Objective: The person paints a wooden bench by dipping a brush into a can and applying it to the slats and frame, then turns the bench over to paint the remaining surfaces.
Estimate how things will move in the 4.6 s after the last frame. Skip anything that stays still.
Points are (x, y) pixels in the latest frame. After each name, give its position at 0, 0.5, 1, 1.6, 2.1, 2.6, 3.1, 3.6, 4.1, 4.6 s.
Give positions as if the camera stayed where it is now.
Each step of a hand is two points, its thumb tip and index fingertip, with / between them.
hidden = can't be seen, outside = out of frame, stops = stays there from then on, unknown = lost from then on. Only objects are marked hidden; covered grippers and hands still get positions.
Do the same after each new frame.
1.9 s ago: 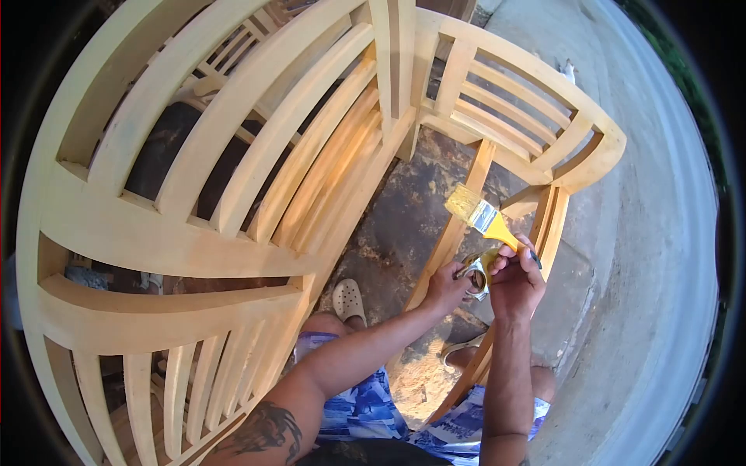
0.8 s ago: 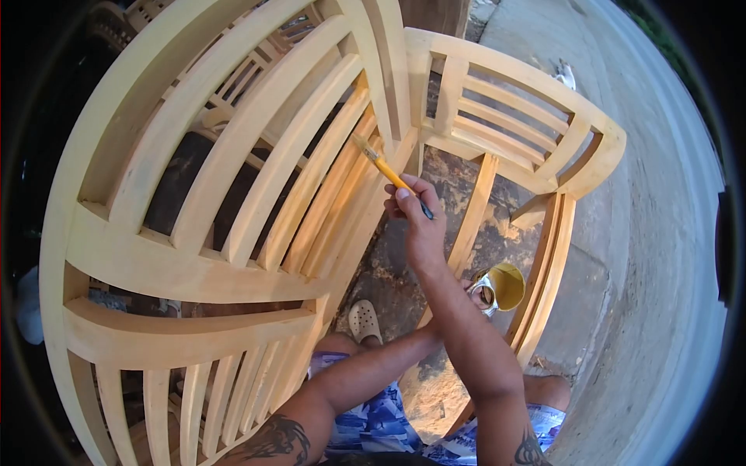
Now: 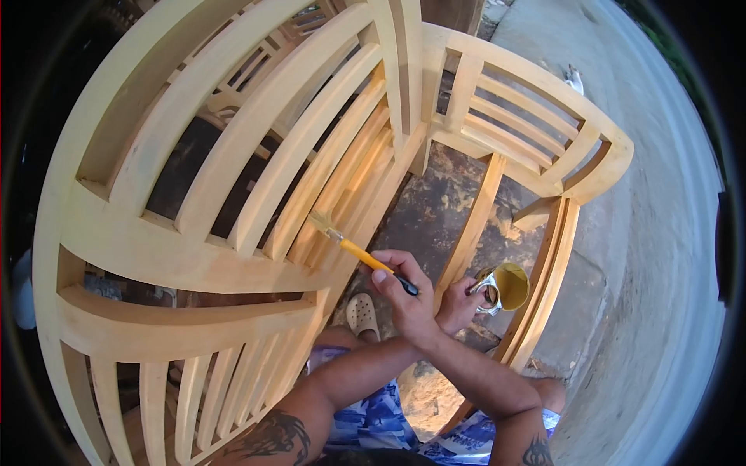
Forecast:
yellow-handled paintbrush: (359, 253) (341, 275) (381, 148) (371, 169) (377, 178) (416, 187) (397, 167) (400, 166) (394, 173) (394, 171)
left hand: (484, 292)/(485, 289) (484, 290)/(483, 289) (483, 291)/(483, 290) (485, 291)/(483, 285) (485, 292)/(484, 289) (484, 304)/(481, 298) (484, 309)/(484, 304) stops
right hand: (383, 263)/(380, 249) (364, 289)/(366, 272) (395, 171)/(397, 161) (387, 199)/(387, 187) (416, 190)/(406, 181) (418, 199)/(425, 192) (392, 175)/(402, 169) (394, 176)/(404, 167) (395, 184)/(404, 176) (398, 179)/(407, 174)

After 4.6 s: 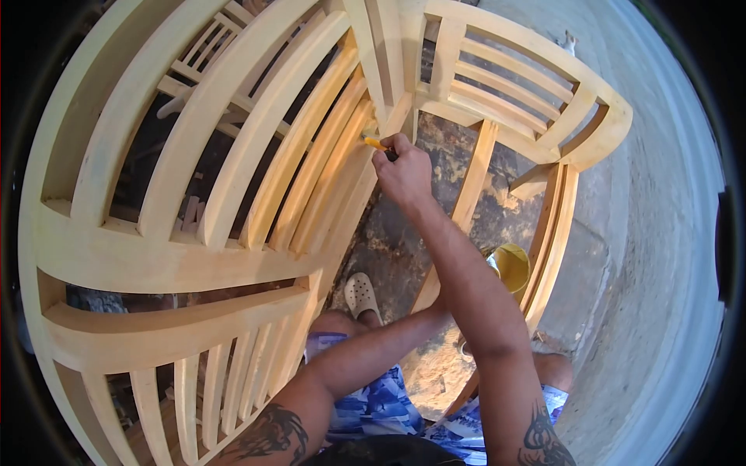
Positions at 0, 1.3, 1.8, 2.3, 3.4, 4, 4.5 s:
yellow-handled paintbrush: (377, 143) (339, 225) (338, 224) (368, 221) (509, 245) (542, 265) (547, 249)
small paint can with handle: (508, 268) (501, 269) (504, 270) (509, 263) (495, 243) stops
left hand: (486, 282)/(486, 278) (485, 276)/(483, 268) (486, 271)/(484, 265) (477, 259)/(480, 255) (472, 252)/(472, 249) (471, 246)/(473, 247) (471, 252)/(473, 246)
right hand: (381, 151)/(390, 145) (343, 226)/(349, 225) (345, 222)/(350, 222) (386, 212)/(387, 215) (506, 252)/(510, 243) (568, 285)/(565, 271) (571, 245)/(568, 249)

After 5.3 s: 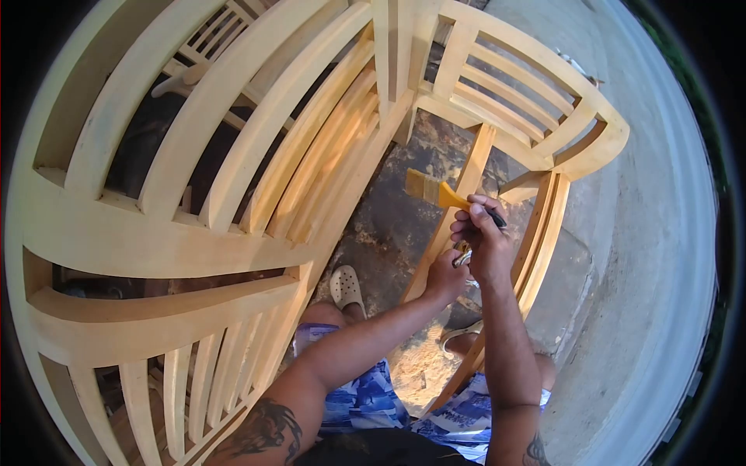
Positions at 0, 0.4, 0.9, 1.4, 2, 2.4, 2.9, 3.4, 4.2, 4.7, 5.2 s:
yellow-handled paintbrush: (451, 199) (396, 135) (363, 171) (369, 148) (366, 158) (358, 181) (328, 242) (340, 218) (363, 224) (339, 239) (369, 206)
small paint can with handle: (469, 261) (493, 253) (495, 256) (495, 254) (492, 259) stops
right hand: (480, 205)/(474, 199) (401, 148)/(406, 146) (379, 164)/(377, 169) (386, 144)/(391, 143) (374, 169)/(381, 162) (377, 172)/(375, 177) (342, 237)/(346, 237) (356, 215)/(359, 216) (385, 218)/(381, 216) (358, 235)/(356, 233) (386, 210)/(382, 208)

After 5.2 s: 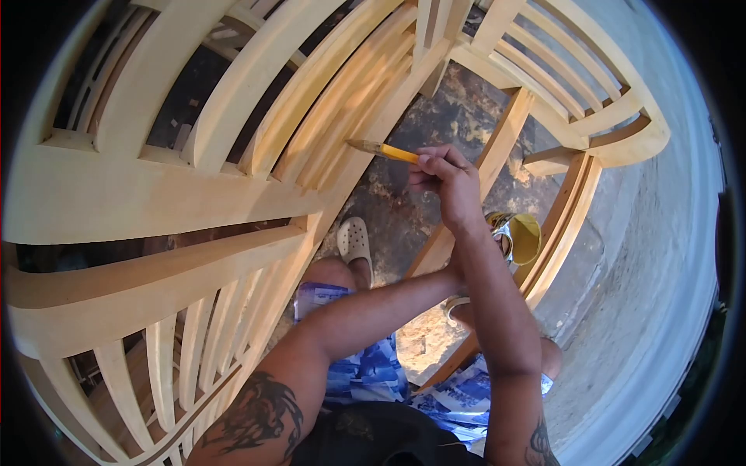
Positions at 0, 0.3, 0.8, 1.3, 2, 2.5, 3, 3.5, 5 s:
yellow-handled paintbrush: (397, 154) (413, 123) (396, 151) (425, 120) (431, 88) (427, 89) (441, 90) (423, 72) (428, 84)
left hand: (492, 242)/(492, 236) (499, 242)/(494, 232) (496, 246)/(495, 243) (500, 258)/(498, 248) (495, 250)/(497, 252) stops
right hand: (417, 160)/(412, 158) (434, 133)/(430, 129) (425, 151)/(418, 149) (452, 122)/(445, 120) (453, 98)/(449, 101) (449, 101)/(448, 104) (455, 102)/(455, 104) (417, 100)/(427, 90) (427, 111)/(432, 99)

